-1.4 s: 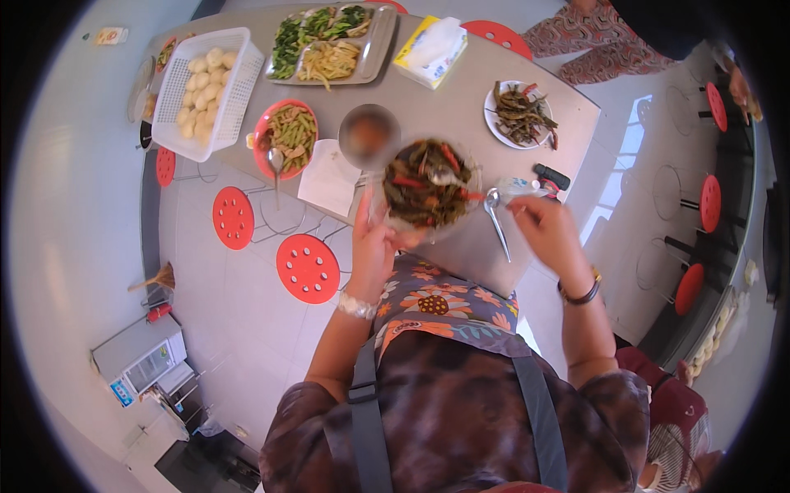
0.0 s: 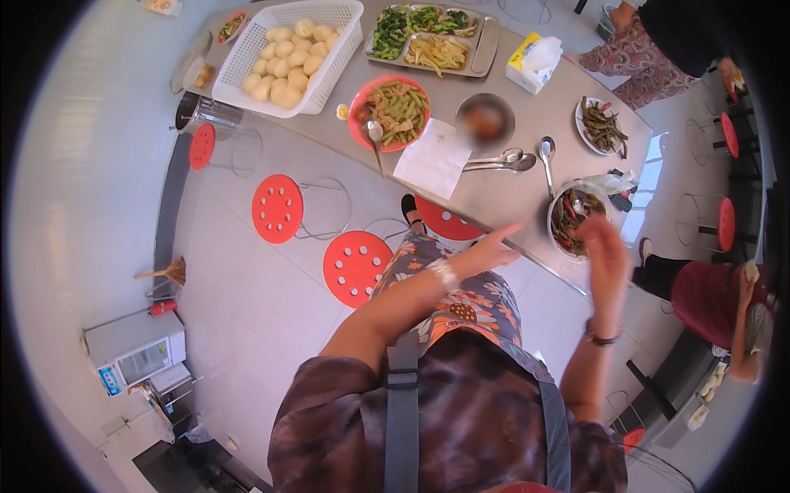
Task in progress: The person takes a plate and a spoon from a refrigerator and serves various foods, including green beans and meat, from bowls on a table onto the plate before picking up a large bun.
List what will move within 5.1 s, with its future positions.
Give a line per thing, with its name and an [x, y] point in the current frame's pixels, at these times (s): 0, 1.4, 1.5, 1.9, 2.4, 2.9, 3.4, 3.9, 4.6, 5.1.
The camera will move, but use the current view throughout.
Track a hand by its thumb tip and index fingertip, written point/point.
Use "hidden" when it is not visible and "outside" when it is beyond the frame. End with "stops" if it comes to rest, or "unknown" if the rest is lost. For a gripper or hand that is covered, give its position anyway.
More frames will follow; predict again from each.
white plastic basket of buns: [289, 58] [289, 58] [289, 58] [289, 58] [289, 58] [305, 81] [278, 72] [275, 65] [275, 65] [293, 79]
clear tub of pickled garlic: [197, 75] [197, 75] [197, 75] [197, 75] [197, 75] [184, 97] [164, 72] [211, 49] [369, 77] [372, 48]
round clear plastic lid: [194, 73] [194, 73] [194, 73] [194, 73] [194, 73] [181, 95] [161, 70] [206, 45] [350, 64] [351, 39]
left hand: [516, 254]/[521, 224] [325, 199]/[328, 198] [315, 181]/[320, 180] [256, 138]/[258, 137] [210, 101]/[211, 101] [197, 114]/[197, 112] [169, 98]/[171, 98] [200, 86]/[200, 83] [256, 74]/[245, 61] [254, 119]/[254, 115]
right hand: [591, 242]/[594, 224] [298, 175]/[301, 167] [301, 148]/[306, 145] [279, 100]/[282, 98] [257, 73]/[262, 72] [352, 99]/[369, 91] [327, 92]/[345, 81] [313, 79]/[331, 71] [368, 98]/[400, 93] [373, 57]/[385, 55]

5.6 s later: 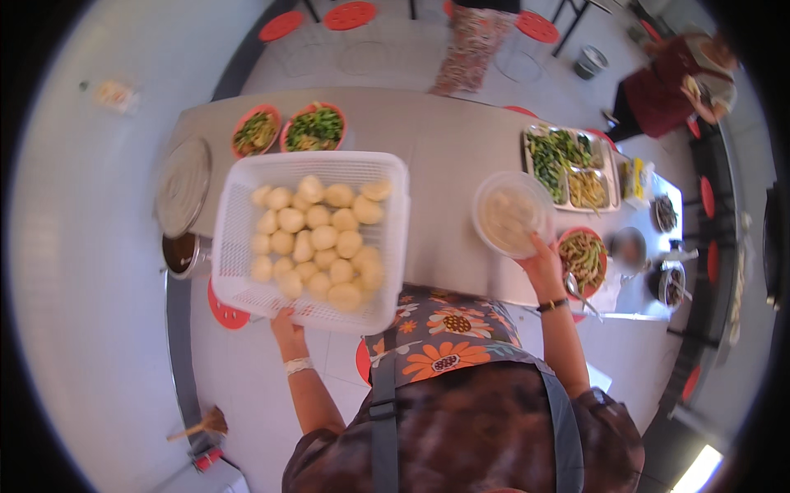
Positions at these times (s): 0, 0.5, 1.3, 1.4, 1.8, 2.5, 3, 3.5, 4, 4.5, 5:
white plastic basket of buns: [311, 238] [290, 220] [293, 210] stops
clear tub of pickled garlic: [513, 214] [480, 197] [477, 199] [483, 200] [479, 199] [487, 182] [504, 172] stops
round clear plastic lid: [513, 213] [482, 194] [479, 197] [484, 199] [480, 197] [571, 182] [510, 248] [504, 243] stops
bunch of metal spoons: [634, 268] [634, 268] [634, 268] [634, 268] [634, 268] [634, 268] [634, 268] [634, 268] [634, 268] [634, 268] [638, 245]
left hand: [292, 311]/[281, 295] [273, 302]/[277, 292] [445, 240]/[442, 228] [451, 228]/[449, 218] [440, 214]/[452, 208] [461, 202]/[448, 178] [474, 228]/[469, 208] [458, 335]/[449, 339] [484, 350]/[485, 349] [476, 344]/[479, 335] [494, 340]/[497, 330]
right hand: [535, 236]/[542, 217] [486, 227]/[514, 204] [470, 230]/[467, 208] [467, 232]/[466, 210] [458, 242]/[460, 229] [567, 209]/[565, 211] [502, 278]/[503, 273] [504, 366]/[515, 360] [531, 346]/[529, 347] [610, 292]/[608, 291] [640, 250]/[639, 250]

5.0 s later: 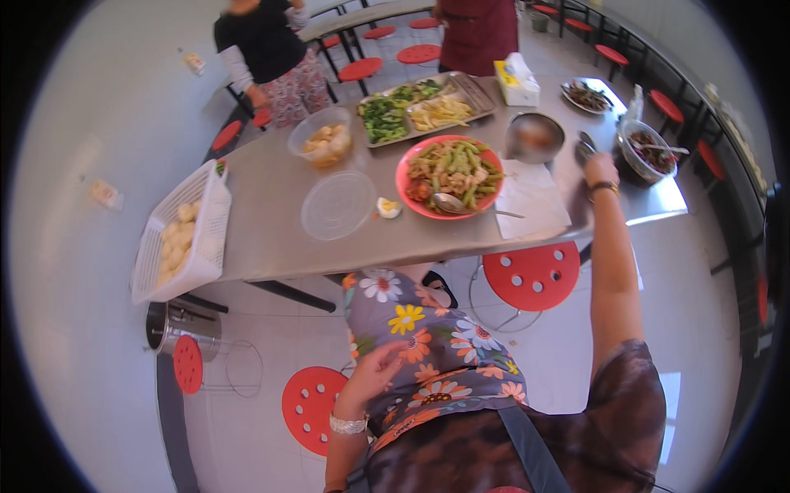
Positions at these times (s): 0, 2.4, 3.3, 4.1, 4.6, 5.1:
bunch of metal spoons: [586, 150] [352, 124] [590, 147] [596, 173] [573, 152] [573, 152]
left hand: [399, 360]/[405, 345] [353, 127]/[364, 122] [547, 202]/[556, 194] [397, 245]/[403, 241] [401, 249]/[407, 244] [402, 254]/[409, 250]
right hand: [597, 157]/[598, 162] [584, 125]/[583, 125] [593, 130]/[585, 135] [590, 160]/[601, 160] [585, 138]/[592, 142] [603, 114]/[608, 117]

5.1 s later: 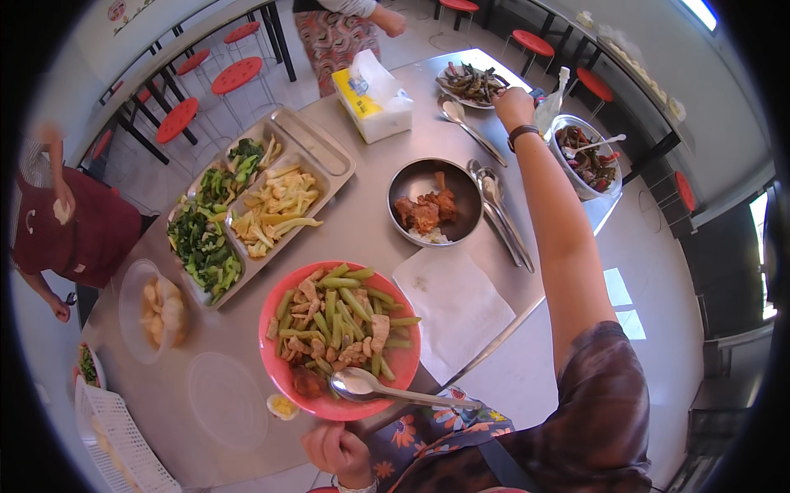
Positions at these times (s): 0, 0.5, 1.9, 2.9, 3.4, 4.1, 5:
long pickled green bean: hidden [495, 85] [389, 321] outside [412, 244] [502, 232] [432, 256]
left hand: [332, 430]/[337, 425] [337, 434]/[341, 426] [339, 428]/[344, 424] [342, 431]/[346, 428] [344, 436]/[349, 430] [183, 485]/[172, 487] outside/[165, 492]
right hand: [497, 97]/[503, 98] [497, 93]/[504, 92] [368, 249]/[365, 269] outside [424, 211]/[421, 226] [507, 216]/[500, 216] [449, 247]/[448, 246]

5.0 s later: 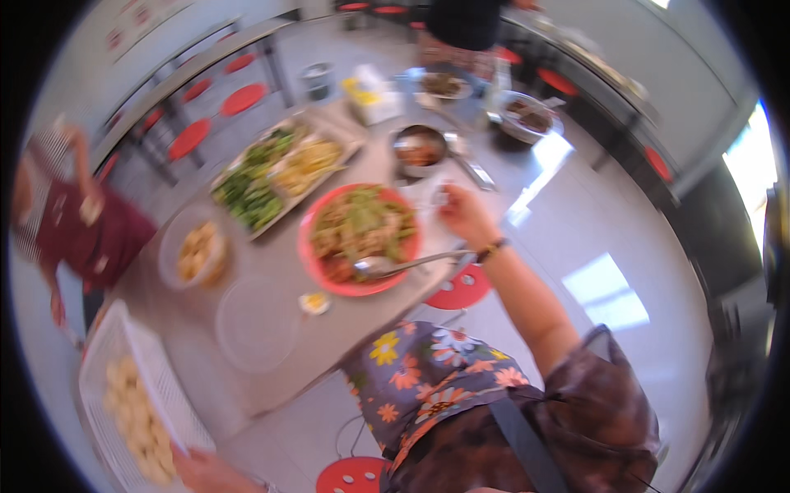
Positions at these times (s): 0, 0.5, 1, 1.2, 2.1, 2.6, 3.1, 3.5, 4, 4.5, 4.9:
white plastic basket of buns: [140, 404] [121, 382] [118, 384] stops
long pickled green bean: [438, 200] [435, 201] [455, 195] hidden hidden hidden hidden hidden [453, 197] [457, 195] [457, 192]
white steamed bun: [98, 366] [98, 366] [98, 366] [98, 366] [98, 366] [98, 366] [89, 312] [138, 392] [503, 430] [498, 383] [287, 338]
left hand: [184, 443]/[170, 437] [147, 411]/[135, 401] [150, 405]/[138, 395] [160, 409]/[146, 400] [166, 436]/[150, 413] [121, 352]/[113, 341] [108, 306]/[107, 300] [169, 398]/[131, 361] [520, 466]/[473, 470] [466, 403]/[431, 400] [281, 354]/[268, 351]
right hand: [450, 192]/[450, 192] [447, 189]/[445, 193] [467, 181]/[466, 185] [469, 171]/[465, 171] [482, 168]/[472, 170] [478, 170]/[468, 171] [478, 182]/[469, 184] [467, 185]/[461, 184] [455, 184]/[451, 185] [458, 184]/[453, 185] [461, 178]/[457, 179]

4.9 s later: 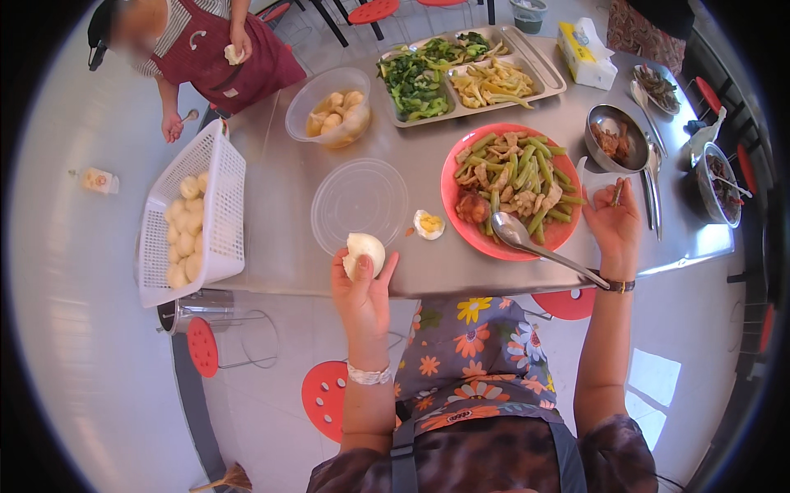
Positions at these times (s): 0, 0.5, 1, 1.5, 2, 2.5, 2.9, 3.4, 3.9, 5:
long pickled green bean: [617, 194] [629, 183] [590, 100] [557, 115] [569, 200] [567, 239] [558, 174] [549, 132] [581, 138] [565, 134]
white steamed bun: [364, 255] [332, 227] [373, 91] [363, 101] [361, 104] [366, 104] [362, 105] [377, 107] [422, 128] [405, 82]
left hand: [360, 256]/[350, 246] [330, 227]/[320, 222] [367, 101]/[351, 82] [349, 115]/[337, 91] [337, 123]/[338, 90] [343, 124]/[342, 92] [339, 122]/[340, 92] [367, 110]/[364, 95] [420, 120]/[429, 121] [398, 68]/[421, 71]
right hand: [628, 182]/[623, 180] [643, 165]/[638, 162] [603, 68]/[596, 76] [571, 79]/[561, 86] [552, 141]/[560, 169] [552, 203]/[557, 235] [570, 196]/[577, 218] [567, 104]/[562, 105] [591, 118]/[589, 120] [576, 116]/[574, 119]

